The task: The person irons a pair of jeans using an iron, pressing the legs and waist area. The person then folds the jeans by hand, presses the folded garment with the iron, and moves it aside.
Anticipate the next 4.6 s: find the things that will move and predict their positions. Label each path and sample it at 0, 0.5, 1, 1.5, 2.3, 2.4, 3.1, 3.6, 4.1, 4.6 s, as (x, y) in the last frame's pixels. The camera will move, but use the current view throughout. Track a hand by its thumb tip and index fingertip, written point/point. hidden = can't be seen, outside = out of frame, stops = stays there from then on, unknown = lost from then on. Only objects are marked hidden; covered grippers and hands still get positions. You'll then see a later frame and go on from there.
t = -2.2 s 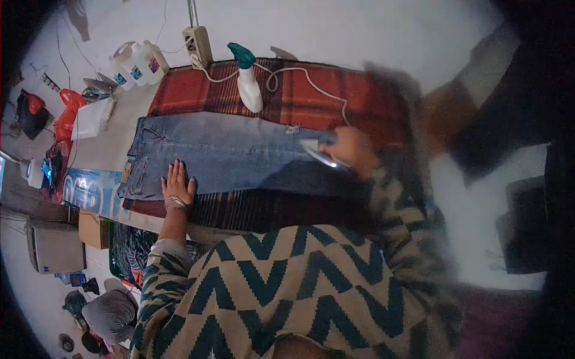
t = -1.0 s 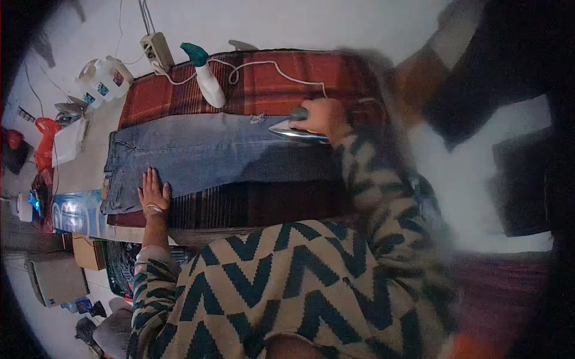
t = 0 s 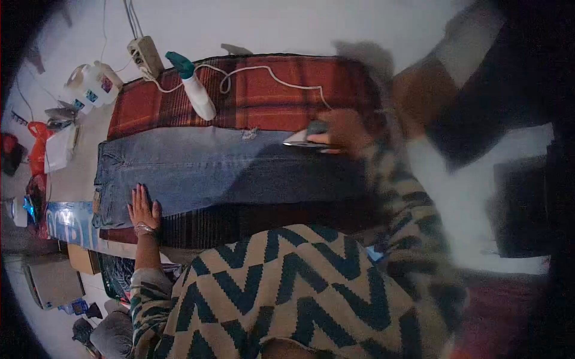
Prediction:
blue denim jeans: (229, 168) (229, 168) (229, 168) (229, 168) (229, 168) (229, 168) (229, 168) (229, 168) (235, 167) (176, 173)
corded electric iron: (314, 139) (338, 144) (353, 122) (331, 164) (363, 179) (336, 180) (303, 106) (313, 106) stops
right hand: (312, 139)/(321, 121) (338, 146)/(348, 127) (349, 115)/(363, 112) (327, 168)/(345, 156) (356, 177)/(373, 167) (332, 186)/(348, 174) (301, 106)/(309, 81) (379, 188)/(388, 178) (382, 185)/(381, 182) (387, 184)/(384, 183)

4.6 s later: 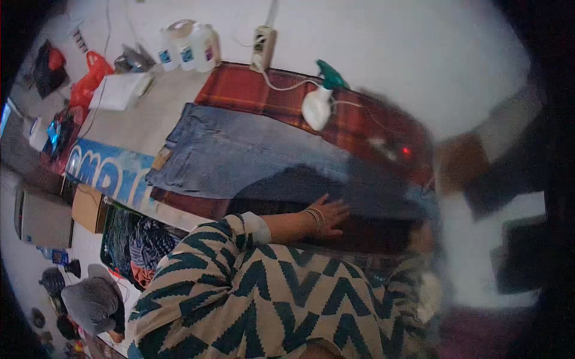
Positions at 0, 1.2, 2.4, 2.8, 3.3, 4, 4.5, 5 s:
blue denim jeans: (283, 163) (246, 157) (250, 159) (253, 162) (243, 156) stops
white spray bottle with green trigger: (321, 100) (321, 100) (321, 100) (321, 100) (266, 119) (408, 222) (424, 220) (420, 206)
left hand: (340, 229)/(346, 207) (186, 135)/(181, 135) (184, 129)/(178, 131) (177, 136)/(173, 136) (168, 141)/(167, 139) (239, 162)/(239, 146) (285, 173)/(275, 149) (309, 148)/(303, 134)
right hand: (435, 220)/(431, 220) (308, 139)/(317, 139) (302, 170)/(315, 157) (341, 127)/(355, 120) (255, 113)/(263, 106) (421, 194)/(418, 196) (428, 231)/(432, 230) (317, 173)/(320, 174)

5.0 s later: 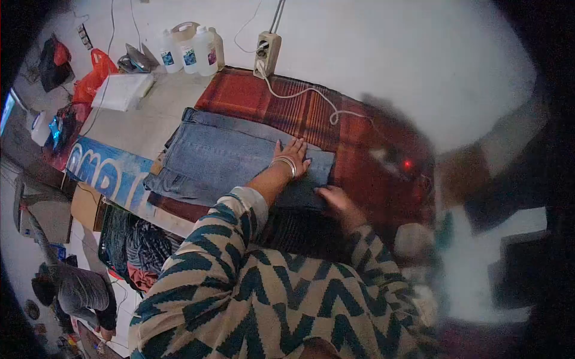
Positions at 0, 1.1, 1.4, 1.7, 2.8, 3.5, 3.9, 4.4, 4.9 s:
blue denim jeans: (243, 163) (227, 160) (231, 162) (228, 163) (223, 159) (223, 159) (223, 159) (226, 156) (203, 154)
corded electric iron: (395, 161) (395, 161) (395, 161) (395, 158) (275, 188) (322, 141) (352, 152) stops
left hand: (309, 160)/(303, 144) (258, 196)/(259, 206) (261, 194)/(251, 198) (257, 192)/(253, 201) (165, 177)/(174, 178) (274, 193)/(276, 175) (276, 193)/(270, 169) (235, 135)/(232, 122) (216, 206)/(219, 182)
right hand: (317, 186)/(320, 186) (268, 164)/(274, 146) (310, 143)/(311, 134) (388, 150)/(394, 146) (269, 193)/(285, 180) (315, 130)/(328, 122) (309, 162)/(310, 170) (282, 161)/(286, 162) (242, 138)/(265, 133)

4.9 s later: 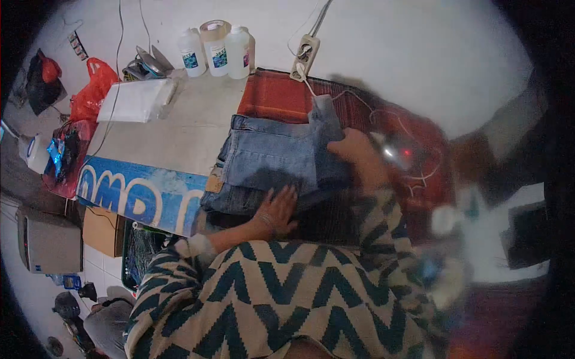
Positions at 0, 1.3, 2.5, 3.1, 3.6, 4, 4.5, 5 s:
blue denim jeans: (277, 163) (251, 161) (255, 162) (254, 160) (252, 163) (250, 161) (251, 165) (254, 162)
corded electric iron: (397, 153) (397, 153) (397, 153) (397, 153) (241, 168) (298, 190) (291, 129) (430, 131)
left hand: (293, 214)/(289, 190) (235, 137)/(221, 134) (216, 156)/(208, 139) (209, 181)/(207, 185) (207, 179)/(208, 185) (209, 177)/(208, 181) (216, 179)/(210, 180) (225, 142)/(217, 144)
right hand: (329, 147)/(341, 141) (253, 144)/(263, 127) (357, 187)/(360, 182) (391, 138)/(399, 136) (237, 167)/(249, 156) (292, 189)/(305, 175) (286, 119)/(298, 112) (436, 129)/(441, 125)

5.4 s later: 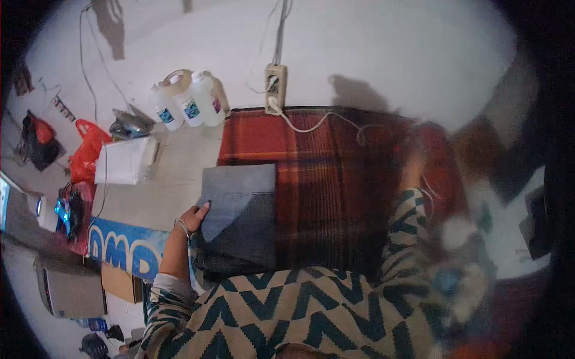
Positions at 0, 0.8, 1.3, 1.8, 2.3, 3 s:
blue denim jeans: (238, 215) (226, 216) (166, 220) (162, 216) (168, 217) (168, 217)
corded electric iron: (404, 148) (385, 131) stops
left hand: (209, 204)/(198, 210) (210, 208)/(212, 198) (143, 214)/(148, 219) (143, 203)/(143, 209) (149, 201)/(143, 199) (270, 242)/(253, 226)
right hand: (410, 146)/(411, 143) (277, 226)/(284, 217) (186, 243)/(193, 224) (191, 253)/(190, 241) (358, 225)/(362, 216) (491, 244)/(492, 244)

